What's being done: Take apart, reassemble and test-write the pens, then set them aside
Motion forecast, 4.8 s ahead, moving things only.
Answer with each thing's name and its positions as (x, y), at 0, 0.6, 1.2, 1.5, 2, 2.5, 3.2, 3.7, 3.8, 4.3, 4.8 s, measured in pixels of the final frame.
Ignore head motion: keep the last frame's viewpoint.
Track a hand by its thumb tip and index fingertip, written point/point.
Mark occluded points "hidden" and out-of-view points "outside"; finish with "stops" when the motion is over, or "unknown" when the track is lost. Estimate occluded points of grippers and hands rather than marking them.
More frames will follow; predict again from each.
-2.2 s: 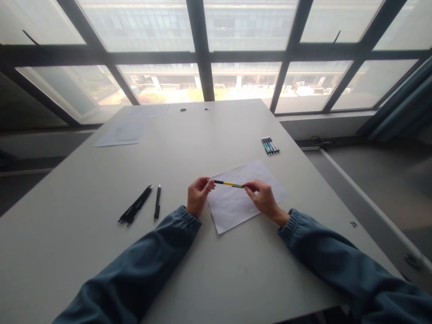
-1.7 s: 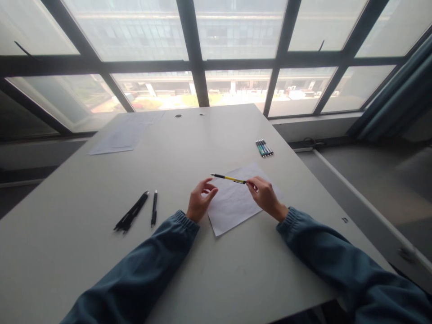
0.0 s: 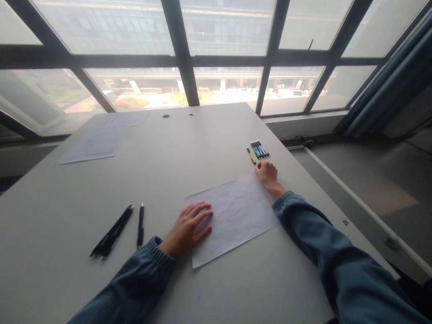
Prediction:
left hand: (209, 227)/(213, 215) (209, 227)/(213, 215) (209, 227)/(213, 215) (209, 227)/(213, 215) (210, 226)/(213, 214) (210, 225)/(213, 213) (210, 224)/(213, 213) (209, 222)/(213, 211) (209, 221)/(214, 210) (208, 217)/(213, 208) (208, 217)/(212, 208)
right hand: (258, 166)/(257, 168) (258, 162)/(258, 164) (259, 161)/(259, 163) (259, 161)/(259, 163) (259, 160)/(259, 163) (260, 161)/(259, 164) (259, 160)/(258, 162) (259, 162)/(258, 165) (259, 163)/(257, 166) (242, 189)/(239, 189) (241, 194)/(238, 196)

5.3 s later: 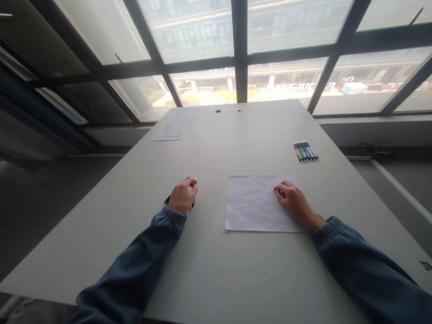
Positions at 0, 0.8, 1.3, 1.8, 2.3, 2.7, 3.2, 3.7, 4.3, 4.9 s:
black retractable pen: (195, 190) (197, 190) (247, 184) (266, 183) stops
small metal pen tip cone: (196, 178) (201, 175) (242, 165) hidden hidden hidden hidden hidden hidden hidden
left hand: (197, 185)/(198, 184) (200, 186)/(197, 188) (245, 182)/(243, 178) (254, 185)/(250, 180) (247, 187)/(247, 183) stops
right hand: (277, 191)/(273, 192) (278, 191)/(274, 192) (275, 192)/(270, 192) (278, 188)/(275, 185) (281, 186)/(279, 185) stops

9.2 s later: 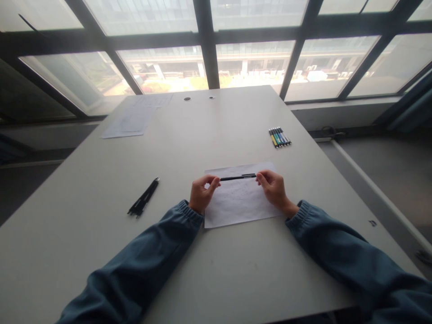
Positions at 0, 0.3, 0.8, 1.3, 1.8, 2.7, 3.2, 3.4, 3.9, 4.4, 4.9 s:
left hand: (219, 179)/(219, 184) (219, 179)/(220, 185) (219, 179)/(219, 186) (219, 179)/(219, 187) (219, 178)/(219, 188) (218, 178)/(219, 190) (218, 179)/(219, 190) (218, 179)/(219, 190) (216, 177)/(218, 188) (223, 185)/(223, 185) (221, 184)/(218, 193)
right hand: (257, 174)/(257, 179) (258, 174)/(257, 180) (257, 174)/(257, 182) (257, 175)/(258, 183) (257, 175)/(257, 183) (257, 174)/(259, 185) (258, 174)/(259, 185) (257, 174)/(258, 185) (251, 178)/(253, 185) (254, 177)/(255, 187) (253, 178)/(255, 188)

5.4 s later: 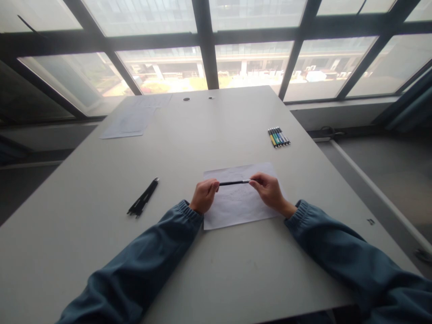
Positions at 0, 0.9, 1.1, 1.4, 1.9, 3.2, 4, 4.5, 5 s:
black retractable pen: (235, 183) (237, 179) (237, 180) (235, 181) (236, 180) (236, 182) (239, 180) (243, 177) (258, 168)
thin pen ink refill: hidden hidden hidden hidden hidden hidden (222, 184) (226, 181) (225, 172)
left hand: (218, 182)/(215, 195) (220, 181)/(219, 182) (220, 181)/(218, 185) (218, 180)/(216, 190) (217, 182)/(221, 175) (219, 183)/(222, 179) (220, 181)/(220, 178) (224, 183)/(225, 182) (213, 177)/(215, 177)
right hand: (249, 181)/(251, 183) (253, 178)/(252, 180) (252, 179)/(252, 180) (251, 181)/(251, 179) (253, 179)/(251, 177) (251, 181)/(250, 179) (253, 178)/(252, 176) (256, 176)/(256, 173) (271, 168)/(271, 167)

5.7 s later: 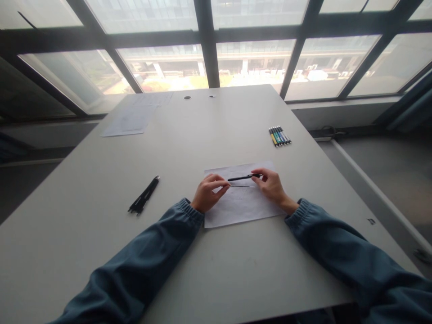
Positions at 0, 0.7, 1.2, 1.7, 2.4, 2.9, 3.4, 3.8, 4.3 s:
left hand: (229, 187)/(231, 186) (229, 186)/(230, 186) (229, 186)/(231, 184) (228, 185)/(231, 184) (227, 186)/(231, 184) (223, 180)/(223, 182) (221, 184)/(225, 180) (219, 179)/(223, 178) (212, 182)/(220, 176)
right hand: (252, 177)/(251, 173) (248, 182)/(245, 179) (247, 183)/(246, 186) (250, 181)/(248, 184) (251, 183)/(248, 184) (253, 178)/(252, 182) (255, 176)/(254, 180) (257, 175)/(255, 179) (270, 169)/(263, 168)

